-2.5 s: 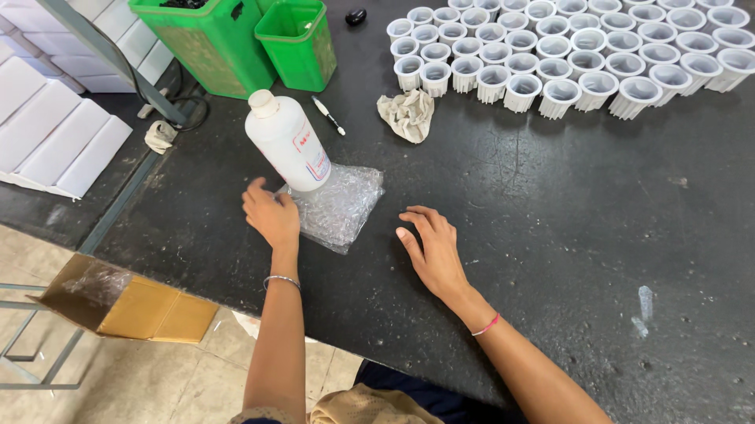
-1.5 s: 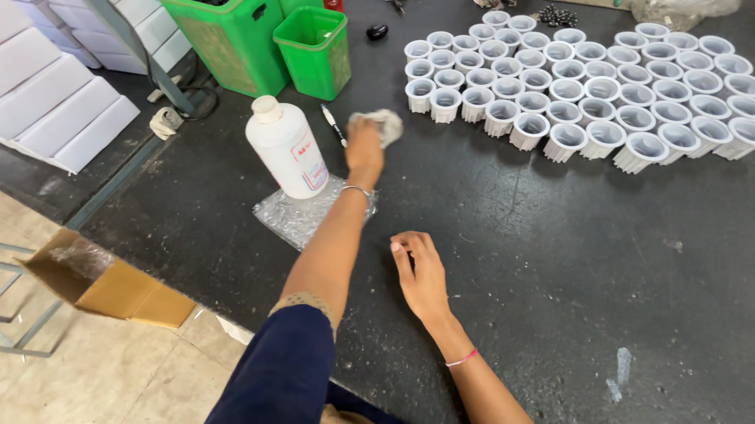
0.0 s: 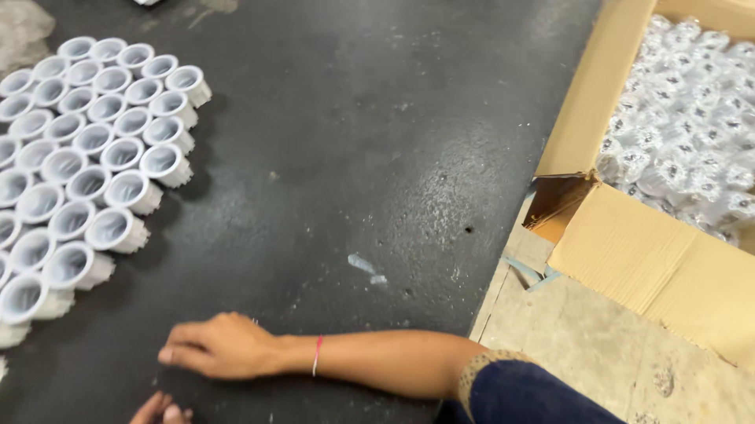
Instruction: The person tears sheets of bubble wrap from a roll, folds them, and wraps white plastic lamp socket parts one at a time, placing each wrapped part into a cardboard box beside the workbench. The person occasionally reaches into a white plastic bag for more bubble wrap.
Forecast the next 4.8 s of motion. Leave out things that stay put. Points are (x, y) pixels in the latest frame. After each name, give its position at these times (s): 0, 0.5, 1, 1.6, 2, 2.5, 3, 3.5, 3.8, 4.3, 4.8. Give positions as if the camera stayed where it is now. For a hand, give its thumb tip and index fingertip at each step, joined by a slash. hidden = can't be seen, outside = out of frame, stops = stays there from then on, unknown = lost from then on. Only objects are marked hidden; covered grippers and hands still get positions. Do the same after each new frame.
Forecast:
right hand: (167, 358)/(170, 354) (194, 370)/(168, 361) (148, 370)/(159, 368) (155, 339)/(165, 343) (161, 330)/(169, 333) (172, 318)/(178, 321) (176, 289)/(183, 293) (175, 366)/(184, 369) outside outside outside

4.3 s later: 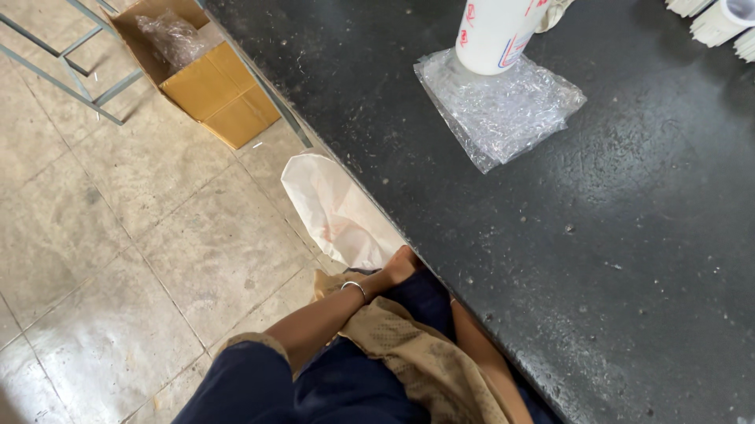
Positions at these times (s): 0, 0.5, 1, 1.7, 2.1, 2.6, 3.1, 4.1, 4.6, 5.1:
large white plastic bag: (340, 216) (303, 233) (249, 268) (268, 219) (317, 205) (340, 194) (346, 201) stops
clear crinkled plastic pouch: hidden hidden hidden hidden hidden hidden (263, 145) (699, 221) (695, 220) (710, 237)
clear crinkled plastic pouch: hidden hidden hidden hidden hidden hidden (247, 142) (594, 125) (601, 162) (650, 186)
left hand: (430, 264)/(434, 255) (333, 201)/(340, 199) (319, 168)/(328, 164) (299, 150)/(312, 145) (341, 127)/(356, 122) (335, 133)/(349, 132) (247, 144)/(240, 140) (594, 121)/(602, 118) (606, 152)/(631, 129) (691, 204)/(681, 178)
right hand: (437, 240)/(449, 229) (376, 249)/(382, 237) (327, 334)/(312, 307) (367, 271)/(366, 254) (393, 257)/(400, 240) (414, 242)/(423, 229) (401, 358)/(387, 344) outside outside (751, 251)/(747, 261)

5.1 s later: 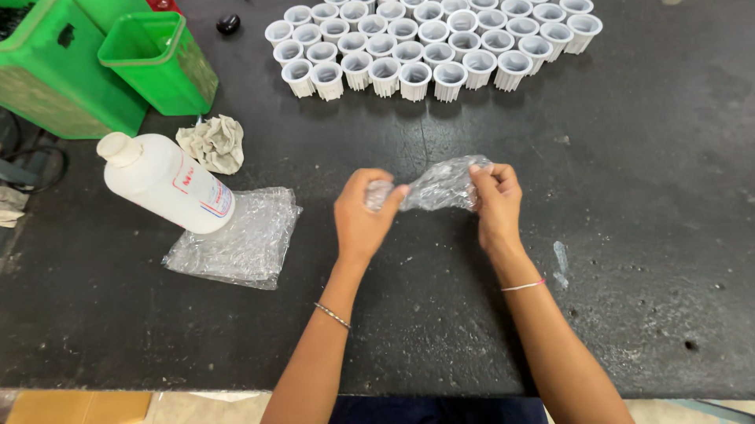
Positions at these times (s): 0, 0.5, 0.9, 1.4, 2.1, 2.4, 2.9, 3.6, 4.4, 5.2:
clear crinkled plastic pouch: (444, 185) (423, 195) (420, 187) (409, 192) (433, 199) (436, 204) (443, 208) (445, 203) (423, 210) (441, 211)
clear crinkled plastic pouch: (377, 196) (367, 224) (365, 224) (350, 219) (367, 235) (370, 240) (370, 245) (353, 231) (355, 231) (350, 241)
left hand: (404, 186)/(386, 177) (374, 178)/(372, 186) (371, 180)/(372, 188) (354, 175)/(354, 185) (392, 203)/(390, 196) (397, 213)/(400, 209) (399, 227)/(399, 225) (378, 198)/(375, 199) (380, 203)/(369, 202) (377, 220)/(369, 206)
right hand: (475, 168)/(482, 173) (477, 162)/(473, 169) (445, 210)/(434, 187) (475, 183)/(457, 187) (431, 225)/(435, 165) (425, 217)/(426, 166) (425, 216)/(410, 185) (414, 230)/(439, 162) (415, 232)/(424, 194) (406, 223)/(425, 170)

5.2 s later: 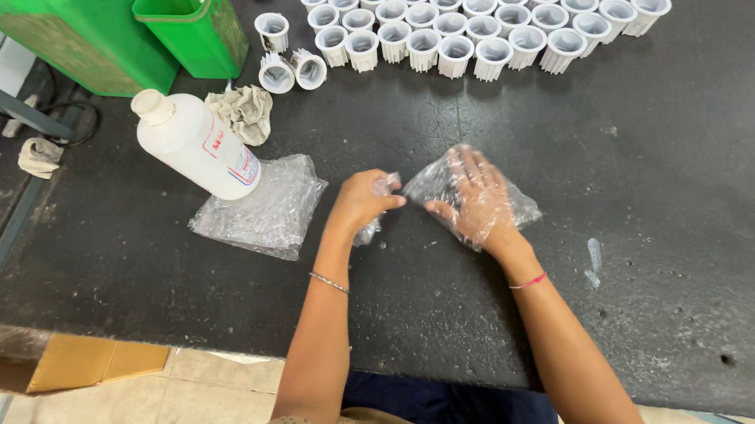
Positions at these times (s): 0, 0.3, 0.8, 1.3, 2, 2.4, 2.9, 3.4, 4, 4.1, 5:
white plastic bottle with red print: (198, 145) (198, 145) (198, 145) (198, 145) (198, 145) (198, 145) (198, 145) (198, 145) (198, 145) (198, 145) (222, 140)
clear crinkled plastic pouch: (468, 197) (476, 195) (452, 198) (437, 217) (414, 203) (430, 202) (431, 199) (434, 195) (440, 194) (442, 194) (306, 178)
clear crinkled plastic pouch: (372, 220) (374, 211) (355, 217) (350, 202) (355, 167) (411, 180) (405, 192) (408, 191) (422, 184) (424, 183) (177, 95)
left hand: (401, 201)/(393, 186) (402, 179)/(402, 180) (383, 194)/(376, 194) (372, 165)/(361, 175) (374, 169)/(362, 170) (426, 188)/(416, 164) (423, 210)/(410, 165) (425, 209)/(411, 164) (435, 206)/(420, 161) (437, 203)/(422, 159) (198, 92)/(163, 68)
right hand: (430, 207)/(455, 152) (437, 208)/(463, 147) (439, 222)/(447, 177) (428, 262)/(412, 195) (445, 250)/(440, 172) (446, 247)/(453, 169) (494, 176)/(507, 155) (467, 197)/(479, 172) (474, 185)/(483, 148) (479, 184)/(472, 167) (344, 165)/(348, 138)

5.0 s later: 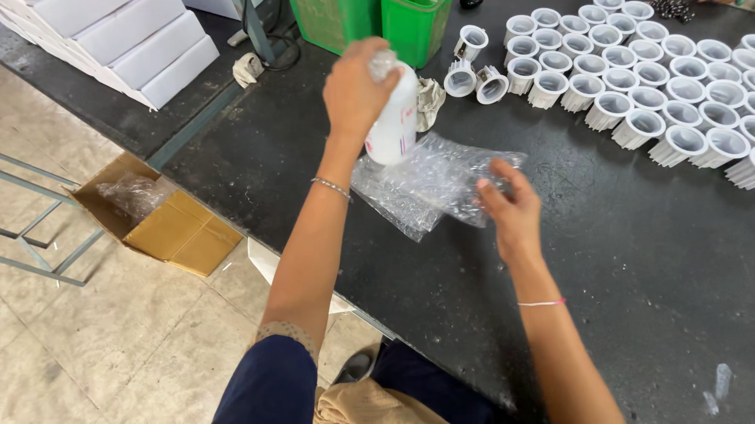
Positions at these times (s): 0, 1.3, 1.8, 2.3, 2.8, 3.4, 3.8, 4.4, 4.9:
white plastic bottle with red print: (393, 115) (376, 133) stops
clear crinkled plastic pouch: (460, 179) (420, 187) stops
clear crinkled plastic pouch: (382, 66) (539, 188) (597, 221) (580, 225) (548, 206) (591, 182) (605, 197) (659, 253) (678, 284)
left hand: (399, 70)/(385, 41) (534, 146)/(545, 139) (550, 207)/(544, 200) (564, 208)/(557, 191) (512, 176)/(502, 178) (550, 198)/(567, 155) (572, 228)/(600, 182) (617, 306)/(665, 308) (660, 352)/(693, 358)
right hand: (481, 181)/(493, 160) (623, 229)/(618, 216) (639, 238)/(637, 233) (622, 238)/(625, 234) (641, 242)/(654, 232) (664, 244)/(660, 239) (594, 244)/(626, 214) (634, 240)/(651, 225) (634, 239)/(718, 235)

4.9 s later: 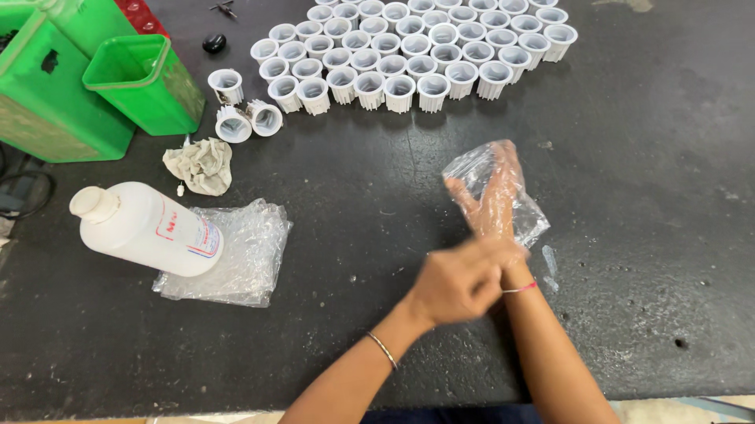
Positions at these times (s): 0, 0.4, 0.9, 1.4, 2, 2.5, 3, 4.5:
clear crinkled plastic pouch: (495, 194) (430, 221) (394, 200) (386, 221) (389, 220) (398, 214) (400, 213) (407, 216)
left hand: (497, 266)/(514, 257) (384, 188)/(380, 196) (351, 191)/(337, 194) (336, 181)/(348, 190) (333, 179)/(323, 177) (417, 214)/(384, 180) (416, 212)/(385, 179) (400, 201)/(372, 174)
right hand: (449, 179)/(496, 142) (393, 241)/(412, 174) (415, 250)/(424, 180) (420, 268)/(404, 197) (426, 262)/(421, 183) (456, 222)/(480, 158) (426, 199)/(449, 176) (408, 192)/(417, 171)

